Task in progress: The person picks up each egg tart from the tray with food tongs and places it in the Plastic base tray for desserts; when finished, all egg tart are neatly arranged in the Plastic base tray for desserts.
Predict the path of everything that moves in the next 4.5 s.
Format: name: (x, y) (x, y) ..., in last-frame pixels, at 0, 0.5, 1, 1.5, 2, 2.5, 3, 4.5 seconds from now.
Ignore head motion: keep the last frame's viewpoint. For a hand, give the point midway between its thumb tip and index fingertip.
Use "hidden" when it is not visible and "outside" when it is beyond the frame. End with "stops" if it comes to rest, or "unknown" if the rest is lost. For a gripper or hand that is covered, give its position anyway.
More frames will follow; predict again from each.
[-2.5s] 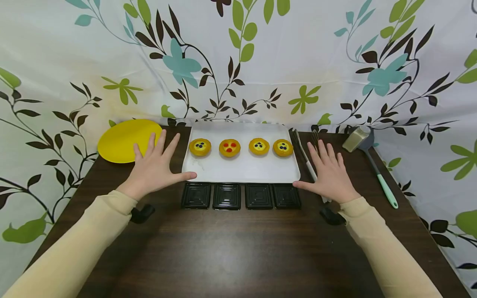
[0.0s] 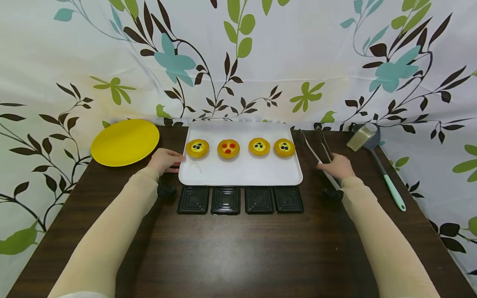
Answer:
metal food tongs: (322, 159) (332, 155) (328, 160) (317, 163) (312, 162) (309, 162) (312, 163) (324, 212)
egg tart with blueberries: (284, 147) (284, 147) (284, 147) (284, 147) (284, 147) (283, 147) (284, 147) (288, 194)
right hand: (327, 160) (338, 159) (334, 167) (323, 169) (318, 166) (315, 165) (319, 167) (330, 219)

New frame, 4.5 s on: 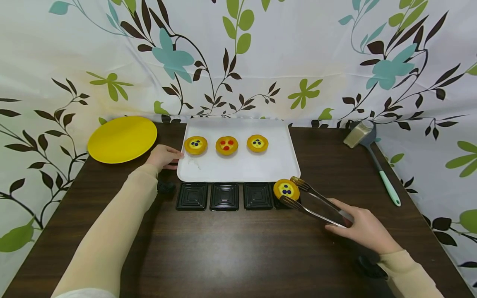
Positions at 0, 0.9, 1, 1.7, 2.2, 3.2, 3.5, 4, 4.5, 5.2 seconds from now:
metal food tongs: (322, 208) (325, 204) (324, 202) (303, 166) (288, 153) (286, 154) (291, 159) (296, 175) (299, 194) (300, 202)
egg tart with blueberries: (257, 143) (257, 143) (257, 143) (257, 143) (257, 143) (256, 144) (259, 147) (259, 164) (258, 182) (257, 191)
right hand: (328, 215) (329, 208) (329, 206) (306, 170) (293, 156) (291, 158) (296, 163) (299, 180) (300, 199) (300, 205)

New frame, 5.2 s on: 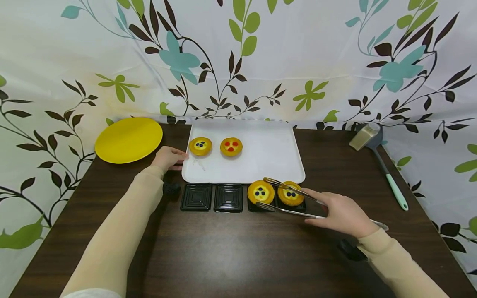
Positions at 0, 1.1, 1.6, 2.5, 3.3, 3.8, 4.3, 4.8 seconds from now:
metal food tongs: (305, 204) (304, 194) (289, 170) (263, 152) (262, 151) (267, 155) (275, 169) (276, 185)
egg tart with red berries: (231, 147) (231, 147) (231, 147) (231, 147) (232, 147) (234, 148) (237, 161) (234, 179)
right hand: (305, 208) (306, 201) (289, 174) (267, 155) (265, 155) (270, 159) (277, 173) (276, 189)

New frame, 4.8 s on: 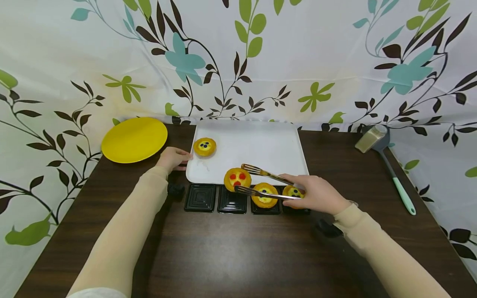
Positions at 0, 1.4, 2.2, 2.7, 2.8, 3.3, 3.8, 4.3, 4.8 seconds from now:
metal food tongs: (280, 187) (277, 199) (277, 194) (270, 173) (267, 168) (248, 152) (240, 150) (236, 150) (242, 155)
egg tart with red berries: (238, 180) (233, 193) stops
right hand: (281, 191) (276, 204) (278, 198) (269, 176) (265, 171) (250, 155) (243, 153) (238, 153) (242, 158)

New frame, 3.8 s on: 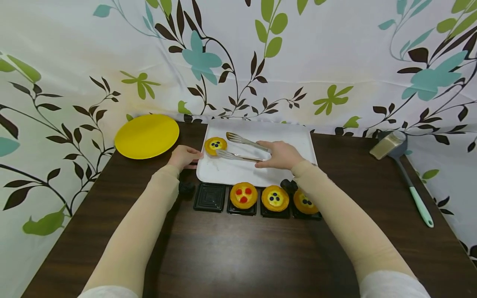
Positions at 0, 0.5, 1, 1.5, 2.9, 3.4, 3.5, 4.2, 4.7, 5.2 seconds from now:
metal food tongs: (253, 151) (248, 151) (254, 156) (259, 172) (256, 197) (256, 198) (256, 198) (258, 197) (263, 193) (280, 183)
egg tart with blueberries: (215, 147) (216, 147) (217, 150) (217, 164) (211, 194) stops
right hand: (255, 154) (250, 154) (254, 160) (260, 175) (256, 202) (256, 202) (256, 201) (258, 201) (264, 198) (283, 187)

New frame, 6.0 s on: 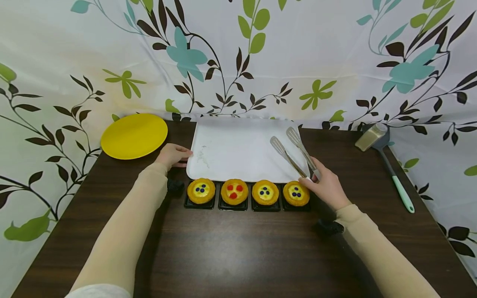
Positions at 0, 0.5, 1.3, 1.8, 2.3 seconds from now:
metal food tongs: (301, 161) (316, 159) (324, 156) stops
right hand: (305, 168) (320, 165) (329, 158) stops

